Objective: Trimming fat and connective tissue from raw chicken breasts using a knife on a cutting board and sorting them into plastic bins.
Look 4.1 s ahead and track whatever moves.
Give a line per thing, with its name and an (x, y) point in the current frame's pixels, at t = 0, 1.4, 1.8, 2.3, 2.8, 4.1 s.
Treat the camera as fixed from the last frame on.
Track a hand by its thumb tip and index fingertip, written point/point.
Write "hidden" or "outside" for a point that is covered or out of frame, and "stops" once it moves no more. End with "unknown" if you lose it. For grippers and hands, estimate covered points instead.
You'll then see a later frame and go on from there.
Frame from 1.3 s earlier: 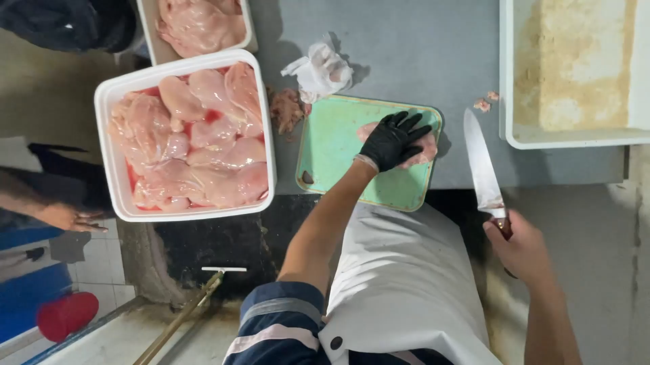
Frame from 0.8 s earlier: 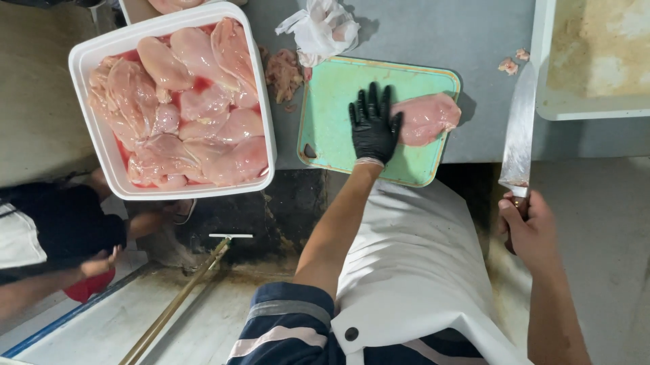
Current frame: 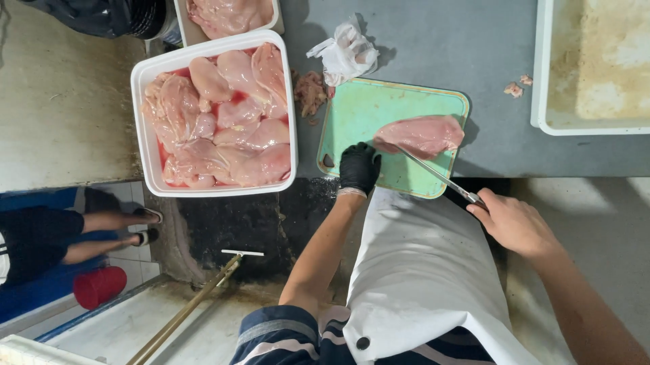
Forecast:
large kitchen knife: (447, 180) (429, 185) (411, 166) (411, 158) (404, 161) (422, 192)
strip of chicken fat: hidden (379, 151) (371, 145) (375, 144) hidden (315, 95)
left hand: (378, 156)/(374, 153) (366, 144)/(365, 146) (363, 150)/(361, 147) (381, 144)/(372, 138) (374, 141)/(369, 139) (326, 117)/(320, 104)
right hand: (472, 208)/(492, 211) (445, 209)/(463, 219) (434, 193)/(450, 194) (433, 181)/(446, 181) (420, 188)/(429, 187) (443, 224)/(452, 225)

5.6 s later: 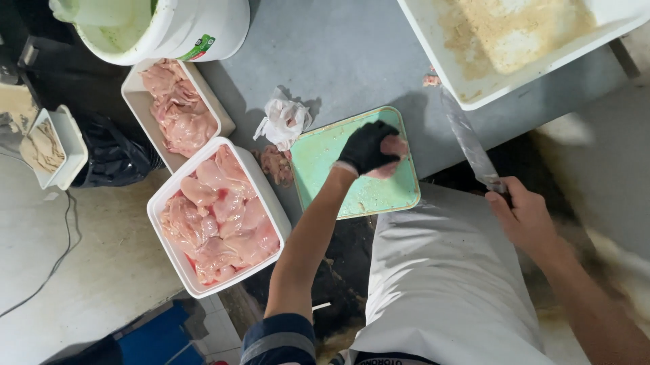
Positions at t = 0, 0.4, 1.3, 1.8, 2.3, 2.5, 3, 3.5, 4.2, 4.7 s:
large kitchen knife: (474, 154) (452, 168) (420, 154) (413, 170) (407, 177) (403, 179) (407, 209) (416, 247) (392, 182) (407, 236)
large raw chicken breast: (384, 156) (378, 151) (397, 161) (394, 159) (392, 154) (392, 157) (395, 162) (399, 159) (390, 163) (390, 163)
thin chicken slice: hidden hidden hidden hidden hidden hidden hidden hidden (343, 172) (301, 182)
left hand: (396, 159)/(397, 139) (396, 154)/(392, 130) (401, 164)/(396, 136) (400, 166)/(393, 137) (399, 163)/(391, 135) (403, 166)/(391, 136) (411, 170)/(393, 138) (411, 165)/(395, 135) (317, 160)/(321, 156) (282, 179)/(287, 175)
right hand: (489, 196)/(492, 196) (470, 197)/(482, 212) (433, 168)/(432, 180) (421, 180)/(436, 200) (418, 183)/(433, 200) (410, 184)/(427, 202) (425, 220)/(435, 238) (439, 261)/(438, 265) (409, 200)/(425, 212) (429, 253)/(445, 259)

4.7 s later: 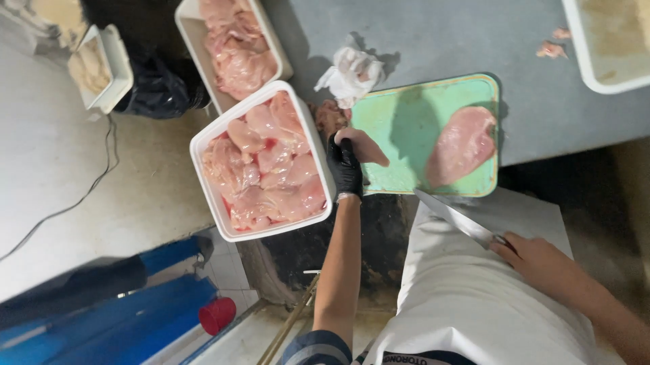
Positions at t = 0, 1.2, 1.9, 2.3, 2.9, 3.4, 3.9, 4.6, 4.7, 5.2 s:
large kitchen knife: (467, 225) (514, 158) (494, 150) (489, 153) (487, 177) (472, 195) (464, 237) (469, 173) (479, 183) (537, 175)
large raw chicken breast: (462, 146) (476, 140) (474, 140) (476, 133) (480, 136) (477, 136) (471, 148) stops
thin chicken slice: hidden hidden hidden hidden hidden hidden (465, 140) (351, 114) (261, 71) hidden
left hand: (342, 139)/(347, 135) (484, 149)/(480, 115) (477, 153)/(481, 122) (479, 152)/(481, 122) (485, 155)/(485, 122) (489, 164)/(484, 120) (452, 123)/(457, 112) (347, 116)/(331, 102) (267, 76)/(253, 70) (394, 100)/(389, 74)
right hand: (492, 248)/(507, 257) (531, 192)/(534, 212) (505, 174)/(515, 195) (497, 171)/(502, 183) (506, 197)/(522, 213) (488, 215)/(492, 224) (492, 255)/(511, 267) (499, 204)/(507, 217) (506, 214)/(502, 219) (551, 212)/(553, 235)

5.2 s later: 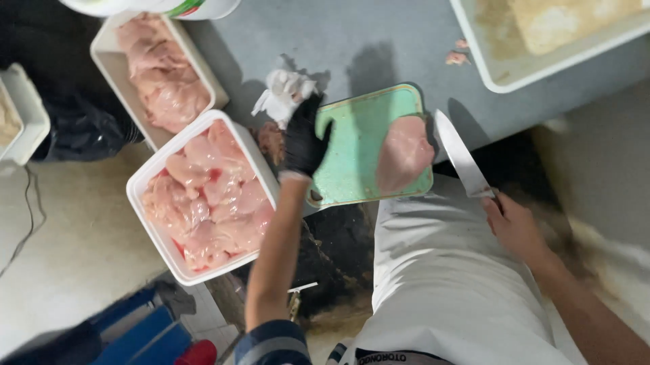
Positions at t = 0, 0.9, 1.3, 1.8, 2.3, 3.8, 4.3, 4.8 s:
large kitchen knife: (468, 169) (432, 137) (432, 158) (435, 177) (423, 193) (408, 216) (492, 143) (471, 164)
large raw chicken breast: (404, 153) (414, 137) (415, 136) (417, 144) (418, 146) (408, 151) (411, 146) (395, 171)
left hand: (331, 119)/(322, 95) (425, 158)/(416, 126) (428, 157)/(417, 127) (430, 160)/(420, 126) (435, 166)/(420, 125) (312, 168)/(304, 152) (408, 135)/(409, 115) (394, 161)/(392, 151)
right hand: (486, 200)/(491, 220) (444, 156)/(454, 158) (443, 169)/(452, 186) (456, 188)/(468, 205) (438, 200)/(449, 220) (438, 229)/(451, 237) (508, 184)/(517, 210) (493, 199)/(496, 216)

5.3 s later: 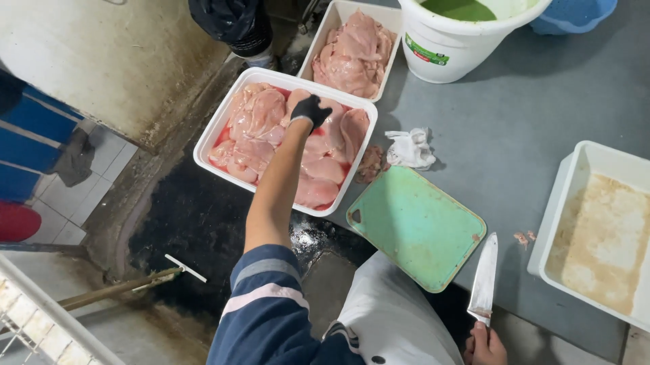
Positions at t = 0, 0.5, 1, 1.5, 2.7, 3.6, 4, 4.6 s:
large kitchen knife: (482, 292) (467, 302) (467, 307) (462, 305) (429, 247) (424, 249) (465, 284) (500, 301)
long ragged chicken breast: (352, 132) (357, 129) (352, 132) (347, 138) (343, 146) stops
small raw chicken breast: (298, 102) (298, 102) (298, 102) (298, 102) (301, 107) (346, 127) (418, 219) (420, 223)
left hand: (334, 105)/(322, 101) (360, 120)/(359, 113) (361, 132)/(352, 119) (347, 133)/(346, 131) (305, 102)/(295, 103) (348, 133)/(344, 123) (407, 226)/(411, 189) (422, 225)/(420, 214)
right hand: (479, 321)/(470, 335) (471, 334)/(466, 351) (470, 343)/(465, 360) (465, 339)/(461, 358) (426, 278)/(421, 296) (417, 281)/(411, 294) (463, 319)/(458, 333) (500, 336)/(500, 355)

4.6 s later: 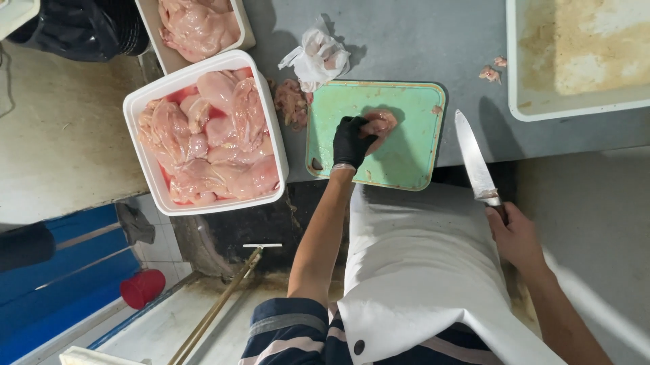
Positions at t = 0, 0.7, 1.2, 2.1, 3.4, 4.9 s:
large kitchen knife: (479, 172) (415, 183) (414, 166) (417, 200) (430, 169) (374, 147)
small raw chicken breast: (377, 128) (374, 138) (369, 138) (363, 152) (369, 151) (399, 132)
left hand: (376, 133)/(369, 123) (358, 131)/(362, 131) (343, 134)/(321, 103) (351, 169)/(368, 158) (359, 153)/(373, 153) (382, 128)/(384, 123)
right hand: (489, 210)/(495, 227) (434, 214)/(449, 231) (426, 198)/(443, 215) (440, 230)/(456, 236) (431, 211)/(434, 210) (384, 170)/(395, 180)

